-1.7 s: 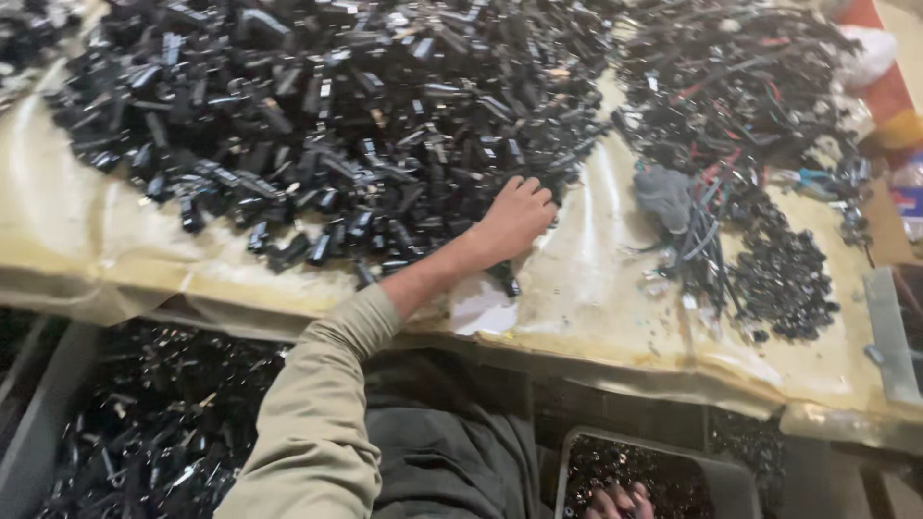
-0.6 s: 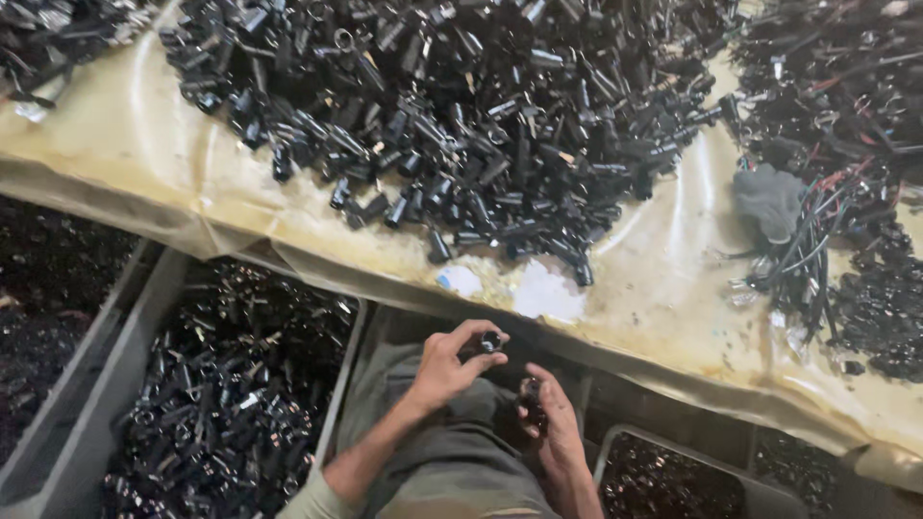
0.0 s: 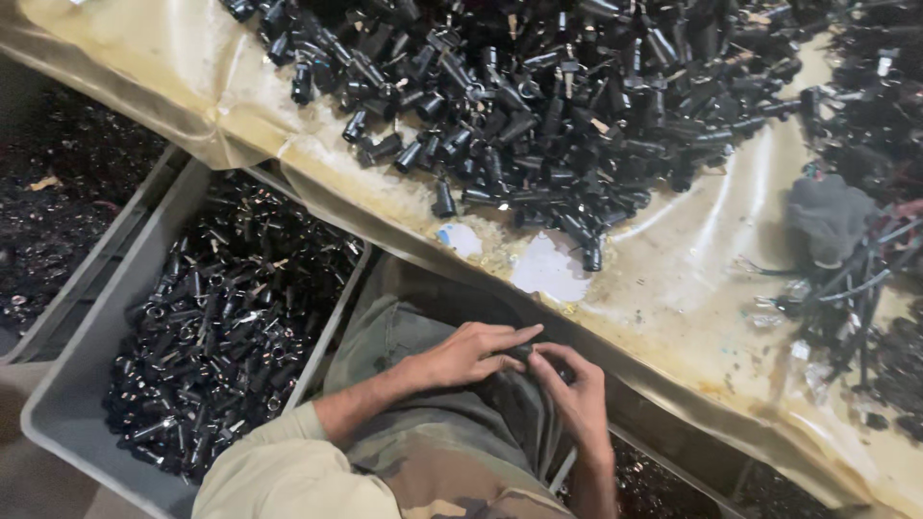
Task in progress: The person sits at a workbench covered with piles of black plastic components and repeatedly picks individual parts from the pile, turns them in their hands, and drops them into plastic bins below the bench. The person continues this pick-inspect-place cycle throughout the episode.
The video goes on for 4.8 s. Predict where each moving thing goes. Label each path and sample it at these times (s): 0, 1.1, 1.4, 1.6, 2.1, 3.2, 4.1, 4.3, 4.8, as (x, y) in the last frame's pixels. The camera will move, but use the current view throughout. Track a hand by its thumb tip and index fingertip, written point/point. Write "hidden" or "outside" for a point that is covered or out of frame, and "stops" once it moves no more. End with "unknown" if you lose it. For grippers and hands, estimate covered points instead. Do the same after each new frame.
black lock cylinder: (516, 352) (454, 364) hidden hidden hidden hidden hidden hidden hidden
black lock cylinder: (382, 148) (382, 148) (382, 148) (382, 148) (351, 149) (437, 372) hidden hidden hidden
black lock cylinder: (410, 154) (410, 154) (410, 154) (410, 154) (410, 154) (410, 154) (371, 170) (370, 173) (469, 294)
handful of small black caps: (560, 369) (493, 372) (515, 389) (504, 387) (499, 388) (477, 381) (495, 398) (488, 402) (506, 400)
left hand: (513, 366)/(540, 324) (444, 379)/(460, 344) (308, 266)/(292, 247) (340, 237)/(341, 217) (369, 160)/(347, 133) (440, 386)/(451, 348) (393, 171)/(381, 142) (386, 186)/(363, 156) (466, 309)/(482, 279)
right hand: (533, 358)/(536, 348) (468, 364)/(467, 370) (523, 364)/(512, 347) (511, 366)/(493, 357) (515, 377)/(502, 356) (450, 375)/(452, 371) (500, 372)/(491, 354) (494, 381)/(488, 361) (526, 372)/(502, 353)

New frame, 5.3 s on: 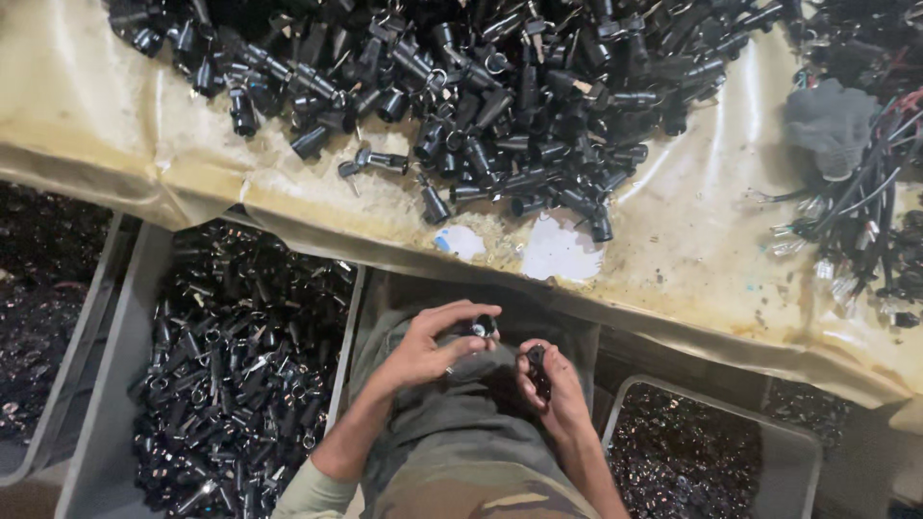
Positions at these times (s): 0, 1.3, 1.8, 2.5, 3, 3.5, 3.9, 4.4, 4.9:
black lock cylinder: (479, 327) (362, 305) hidden hidden hidden hidden hidden hidden hidden
black lock cylinder: (387, 161) (387, 161) (395, 149) (473, 335) (475, 352) hidden hidden hidden hidden
black lock cylinder: (310, 141) (310, 141) (310, 141) (310, 141) (310, 141) (310, 141) (318, 146) (404, 186) (719, 205)
handful of small black caps: (537, 371) (509, 342) (510, 346) (525, 335) (519, 353) (513, 371) (506, 364) (497, 357) hidden
left hand: (476, 349)/(493, 318) (380, 305)/(364, 289) (397, 160)/(397, 127) (489, 357)/(491, 306) (482, 372)/(486, 322) (351, 291)/(339, 277) (334, 148)/(303, 136) (426, 208)/(415, 182) (713, 225)/(736, 211)
right hand: (549, 347)/(522, 344) (515, 333)/(502, 324) (508, 346)/(497, 323) (517, 337)/(514, 324) (501, 355)/(500, 345) (518, 343)/(496, 346) (515, 353)/(495, 346) (504, 347)/(492, 346) (479, 363)/(471, 356)

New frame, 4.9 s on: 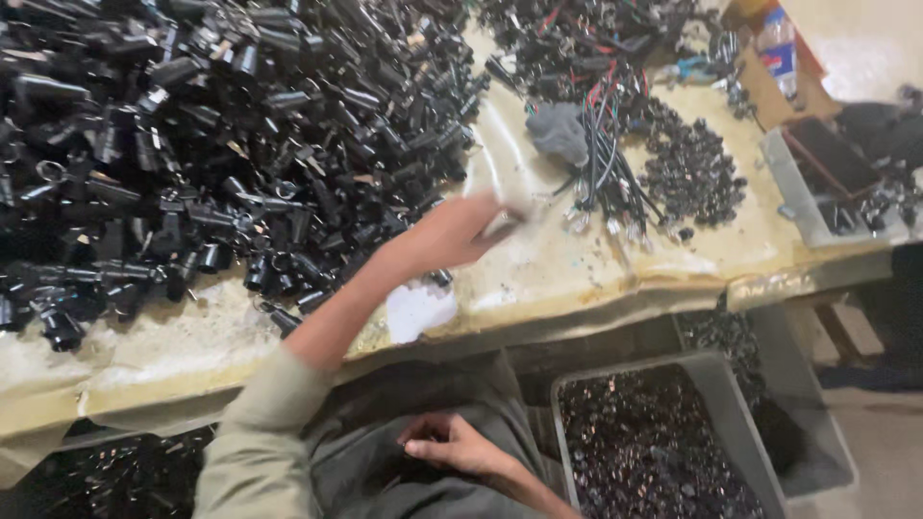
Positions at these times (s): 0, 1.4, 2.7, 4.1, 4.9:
black lock cylinder: hidden (270, 268) (421, 422) hidden hidden
black lock cylinder: hidden hidden (252, 364) (234, 360) (391, 437)
left hand: (508, 236)/(519, 219) (311, 253)/(268, 250) (424, 441)/(416, 391) (247, 379)/(232, 334) (402, 451)/(384, 400)
right hand: (407, 447)/(400, 444) (414, 437)/(420, 436) (430, 417)/(435, 408) (442, 434)/(427, 421) (411, 427)/(410, 416)

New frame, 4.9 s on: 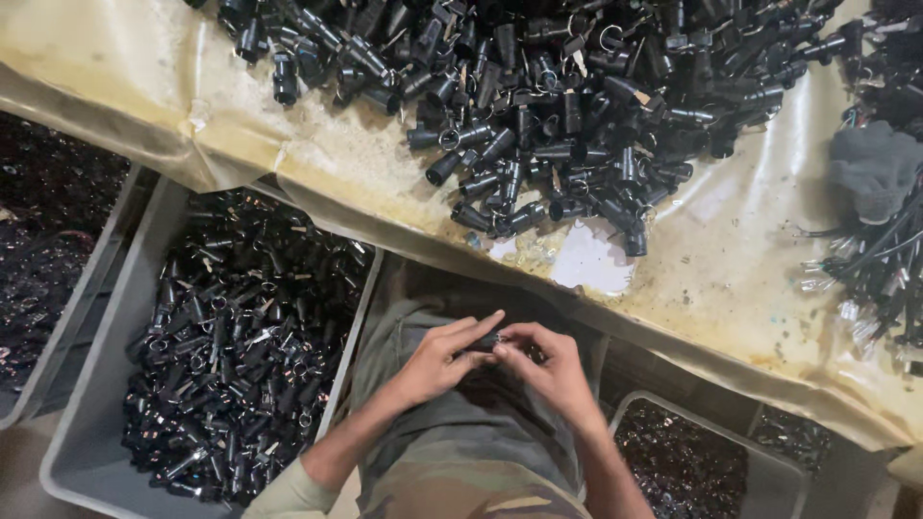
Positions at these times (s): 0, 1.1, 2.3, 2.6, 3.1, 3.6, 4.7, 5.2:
black lock cylinder: (470, 218) (470, 218) (516, 338) (512, 349) (503, 379) hidden hidden hidden
handful of small black caps: hidden hidden hidden hidden hidden hidden (627, 454) (658, 475)
left hand: (489, 362)/(501, 312) (446, 219)/(458, 185) (504, 356)/(522, 316) (503, 365)/(525, 327) (499, 389)/(516, 351) (312, 260)/(283, 240) (489, 73)/(454, 20) (597, 254)/(640, 251)
right hand: (505, 347)/(508, 337) (483, 364)/(470, 354) (518, 346)/(526, 342) (523, 350)/(526, 344) (512, 373)/(509, 376) (626, 418)/(649, 428) (658, 424)/(653, 414) (702, 462)/(699, 434)

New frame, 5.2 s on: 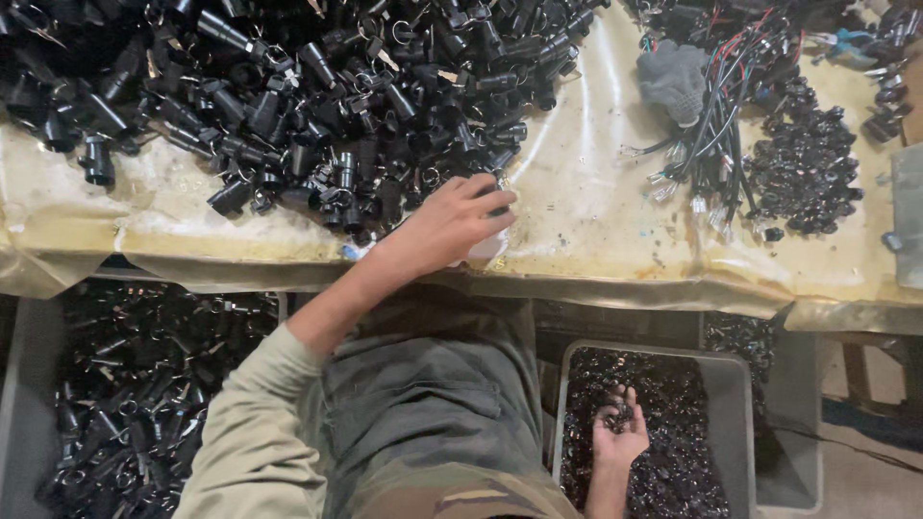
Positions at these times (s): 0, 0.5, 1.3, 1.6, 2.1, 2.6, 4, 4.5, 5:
black lock cylinder: (495, 198) (473, 144) (431, 339) (436, 348) (421, 365) hidden hidden hidden hidden
black lock cylinder: (231, 196) (231, 196) (231, 196) (231, 196) (231, 196) (231, 196) (408, 340) (406, 367) hidden
handful of small black caps: (617, 414) (588, 393) (481, 370) (479, 337) (466, 359) (457, 342) (466, 335) (461, 358) (453, 365)
left hand: (476, 232)/(510, 216) (479, 166)/(482, 132) (434, 343)/(446, 307) (437, 367)/(436, 311) (428, 381)/(422, 329) (322, 346)/(327, 338) (429, 359)/(423, 307) (426, 379)/(424, 341) (310, 257)/(306, 214)
right hand: (649, 387)/(639, 363) (604, 378)/(591, 351) (491, 345)/(470, 344) (456, 338)/(461, 333) (443, 362)/(441, 353) (459, 316)/(441, 318) (439, 337)/(444, 328) (431, 352)/(427, 349) (453, 341)/(432, 351)

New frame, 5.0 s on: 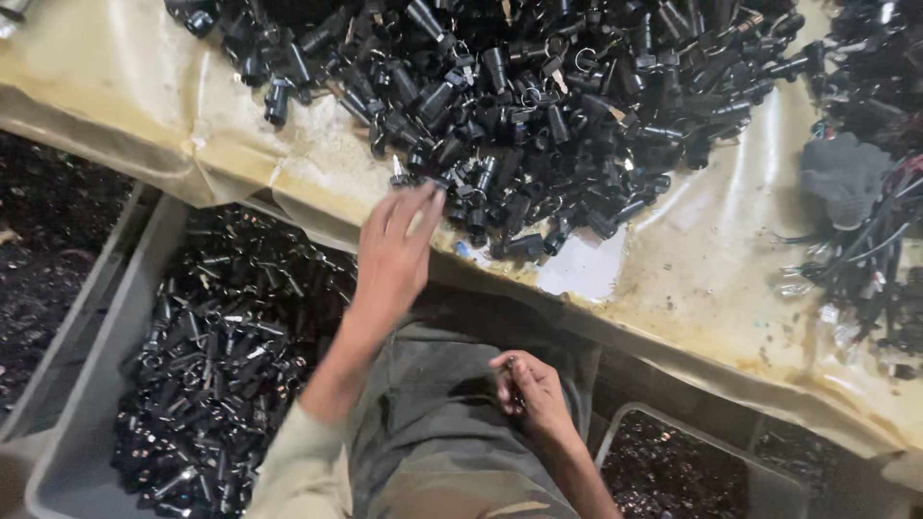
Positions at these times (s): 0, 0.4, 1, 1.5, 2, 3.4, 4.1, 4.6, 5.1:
black lock cylinder: hidden (399, 215) (451, 349) (439, 354) (478, 349) hidden hidden hidden hidden
black lock cylinder: hidden hidden hidden hidden hidden (452, 214) (442, 181) (454, 275) (445, 312)
handful of small black caps: (512, 383) (537, 389) outside (525, 379) (528, 395) (531, 395) (541, 400) hidden hidden
left hand: (422, 240)/(436, 201) (413, 228)/(398, 199) (452, 367)/(451, 334) (461, 377)/(455, 339) (487, 359)/(496, 332) (368, 303)/(357, 291) (447, 196)/(429, 171) (475, 293)/(451, 255) (471, 327)/(461, 284)
right hand: (520, 361)/(495, 363) (523, 382)/(523, 374) (910, 301)/outside (532, 353)/(528, 340) (547, 369)/(515, 357) (530, 371)/(515, 358) (543, 382)/(534, 359) (889, 347)/(872, 338) (566, 331)/(549, 345)

